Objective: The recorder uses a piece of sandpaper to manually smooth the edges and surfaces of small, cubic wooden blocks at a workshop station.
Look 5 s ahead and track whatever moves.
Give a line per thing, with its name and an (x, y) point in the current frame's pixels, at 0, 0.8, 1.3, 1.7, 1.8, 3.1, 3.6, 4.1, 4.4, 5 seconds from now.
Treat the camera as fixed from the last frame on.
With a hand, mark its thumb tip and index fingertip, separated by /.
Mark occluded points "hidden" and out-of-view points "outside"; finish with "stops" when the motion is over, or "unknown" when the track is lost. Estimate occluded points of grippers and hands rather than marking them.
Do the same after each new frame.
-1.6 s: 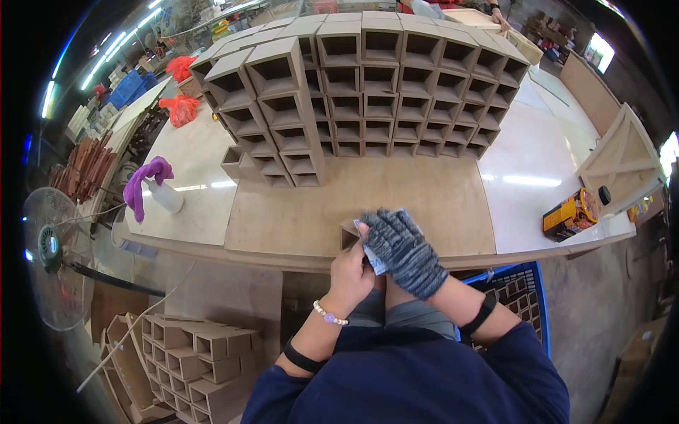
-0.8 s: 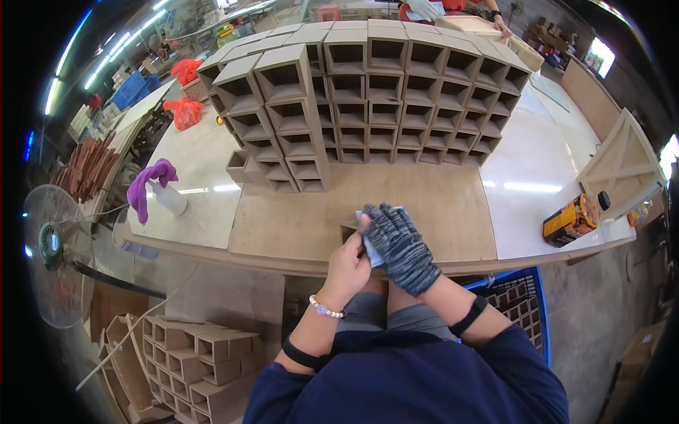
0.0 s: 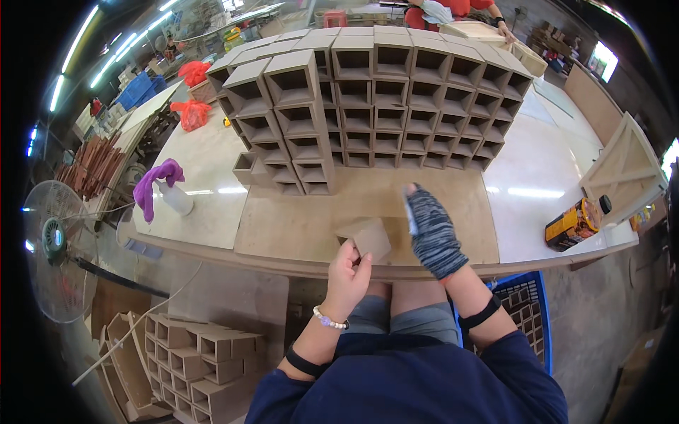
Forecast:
sheet of sandpaper: (411, 215) (386, 253) (406, 227) (395, 229) (383, 251) (408, 233) (386, 266) (391, 245) (380, 265) (391, 253)
hollow wooden cube: (366, 240) (363, 246) (373, 243) (370, 245) (356, 251) (368, 245) (357, 272) (361, 268) (353, 276) (360, 273)
left hand: (367, 252)/(369, 243) (378, 270)/(378, 253) (379, 266)/(376, 258) (379, 266)/(374, 260) (377, 269)/(375, 254) (373, 266)/(371, 252) (341, 241)/(354, 239) (341, 241)/(357, 252) (340, 240)/(356, 246) (332, 249)/(349, 248)
right hand: (414, 221)/(404, 191) (385, 246)/(377, 221) (402, 228)/(398, 206) (398, 231)/(392, 211) (382, 250)/(370, 224) (400, 239)/(392, 219) (381, 277)/(363, 261) (383, 266)/(365, 250) (379, 279)/(360, 265) (392, 259)/(376, 238)

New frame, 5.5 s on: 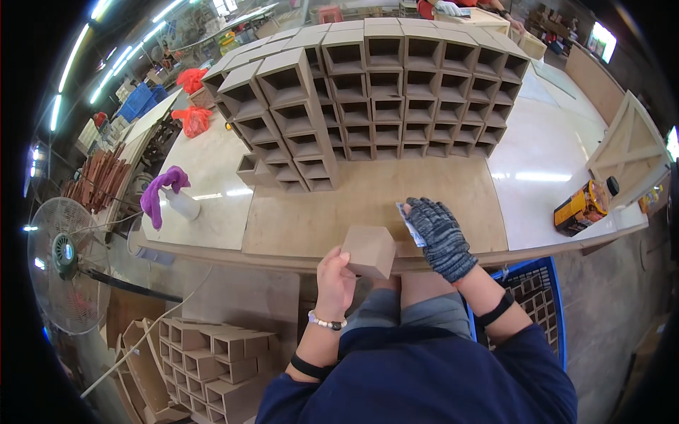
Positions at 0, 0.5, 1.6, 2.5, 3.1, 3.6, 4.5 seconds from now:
sheet of sandpaper: (413, 224) (404, 231) (407, 223) (413, 206) (381, 256) (376, 253) (393, 214)
hollow wooden cube: (369, 251) (368, 245) (364, 248) (378, 251) (347, 247) (346, 244) (363, 259)
left hand: (342, 251)/(354, 244) (356, 255)/(360, 243) (361, 273)/(356, 246) (350, 261)/(364, 237) (352, 267)/(352, 246) (351, 274)/(350, 255) (318, 261)/(346, 243)
right hand: (407, 232)/(397, 212) (404, 234)/(392, 212) (407, 226)/(393, 203) (420, 235)/(409, 191) (385, 257)/(367, 238) (381, 261)/(363, 236) (411, 237)/(390, 200)

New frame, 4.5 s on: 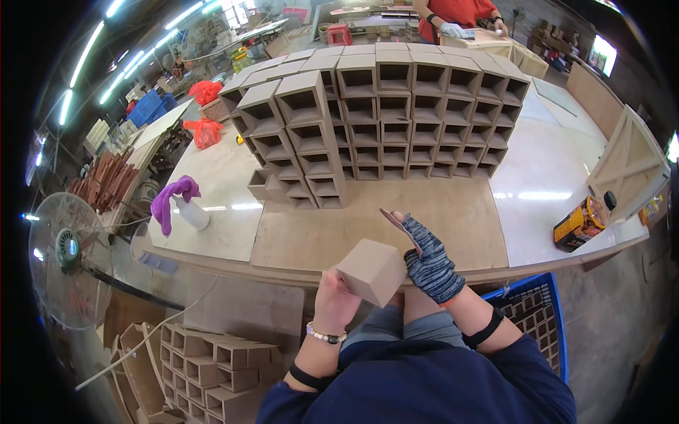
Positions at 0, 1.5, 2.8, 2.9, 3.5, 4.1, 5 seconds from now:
sheet of sandpaper: (400, 230) (403, 245) (411, 233) (411, 233) (432, 237) (433, 238) (438, 223)
hollow wooden cube: (371, 271) (375, 268) (223, 323) (214, 329) (199, 347) hidden hidden
hollow wooden cube: (259, 183) (259, 183) (259, 183) (259, 183) (259, 183) (261, 184) (352, 261)
left hand: (328, 273)/(356, 257) (378, 277)/(375, 262) (235, 326)/(231, 322) (228, 332)/(224, 328) (203, 341)/(192, 336) (274, 196)/(272, 179) (326, 252)/(336, 244)
right hand: (417, 253)/(398, 217) (406, 248)/(396, 228) (433, 252)/(406, 227) (431, 252)/(405, 228) (440, 255)/(431, 227) (437, 248)/(438, 240) (437, 229)/(437, 213)

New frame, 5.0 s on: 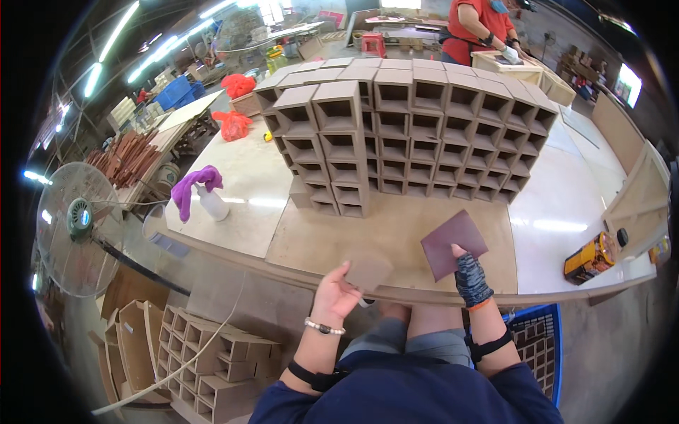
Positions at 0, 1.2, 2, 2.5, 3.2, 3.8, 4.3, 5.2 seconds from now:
sheet of sandpaper: (453, 244) (416, 273) (439, 260) (426, 275) (431, 269) (422, 295) (442, 262) (428, 270)
hollow wooden cube: (366, 272) (394, 266) (406, 272) (398, 273) (397, 293) (387, 291) (399, 296) (395, 273)
left hand: (341, 260)/(352, 254) (387, 263)/(394, 261) (395, 266)/(396, 269) (393, 270)/(394, 275) (385, 273)/(397, 274) (378, 273)/(394, 272) (383, 279)/(397, 275) (406, 293)/(401, 290)
right hand: (452, 249)/(453, 233) (407, 276)/(403, 258) (433, 260)/(429, 245) (427, 277)/(416, 258) (426, 281)/(413, 268) (417, 305)/(401, 290) (439, 266)/(430, 244) (425, 269)/(418, 252)

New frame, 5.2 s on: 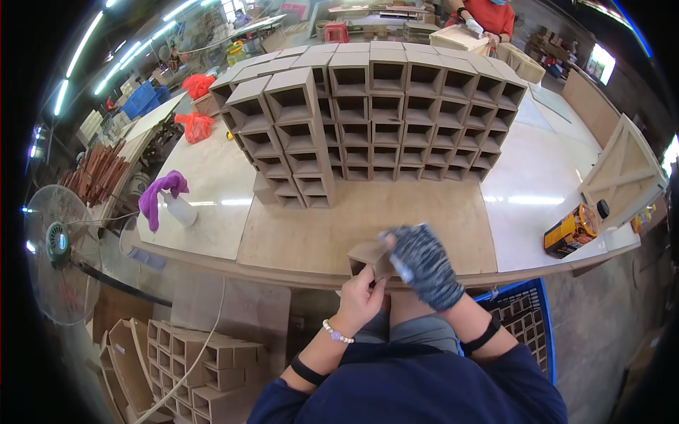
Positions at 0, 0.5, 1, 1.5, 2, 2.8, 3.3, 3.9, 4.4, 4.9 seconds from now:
sheet of sandpaper: (403, 255) (406, 250) (397, 263) (418, 243) (404, 246) (427, 219) (413, 245) (394, 260) (392, 249) (386, 263)
hollow wooden cube: (369, 262) (374, 262) (367, 262) (370, 264) (364, 284) (361, 267) (367, 260) (366, 258) (365, 260) (356, 261)
left hand: (383, 281)/(378, 279) (386, 280)/(382, 276) (387, 281)/(379, 281) (368, 273)/(370, 261) (338, 266)/(352, 268) (353, 281)/(357, 259) (378, 278)/(372, 264) (379, 279)/(371, 267) stops
right hand: (400, 255)/(391, 238) (399, 254)/(388, 240) (397, 259)/(388, 240) (417, 245)/(407, 228) (400, 249)/(388, 230) (432, 243)/(423, 209) (409, 247)/(400, 229) (390, 260)/(381, 240) (396, 250)/(386, 227) (388, 259)/(374, 237)

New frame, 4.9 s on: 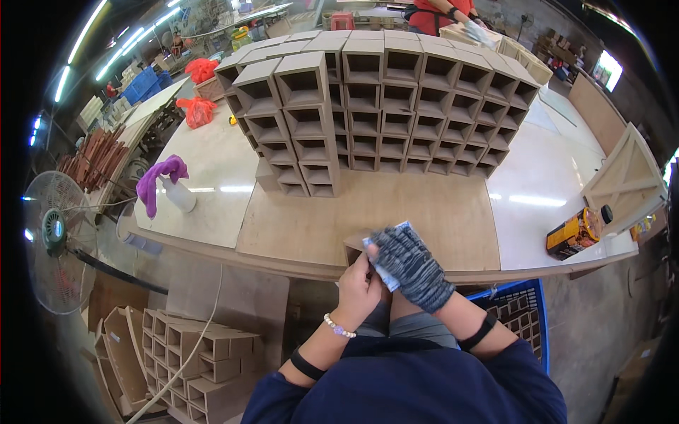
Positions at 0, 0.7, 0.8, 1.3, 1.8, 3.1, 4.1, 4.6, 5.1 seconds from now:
sheet of sandpaper: (390, 255) (427, 226) (406, 255) (415, 236) (388, 266) (409, 240) (390, 252) (394, 258) (395, 247)
hollow wooden cube: (360, 252) (364, 263) (365, 262) (378, 267) (354, 250) (364, 255) (354, 253) (352, 254) (367, 261)
left hand: (379, 268)/(374, 262) (350, 255)/(362, 253) (349, 260)/(360, 256) (374, 277)/(379, 260) (378, 275)/(373, 265) (369, 271)/(366, 253) (372, 278)/(365, 259) (372, 276)/(369, 262) (378, 278)/(375, 262)
right hand: (393, 252)/(380, 229) (428, 237)/(420, 207) (412, 256)/(397, 229) (415, 243)/(406, 214) (393, 261)/(381, 233) (406, 242)/(396, 219) (386, 260)/(373, 232) (391, 258)/(378, 227) (401, 250)/(385, 224)

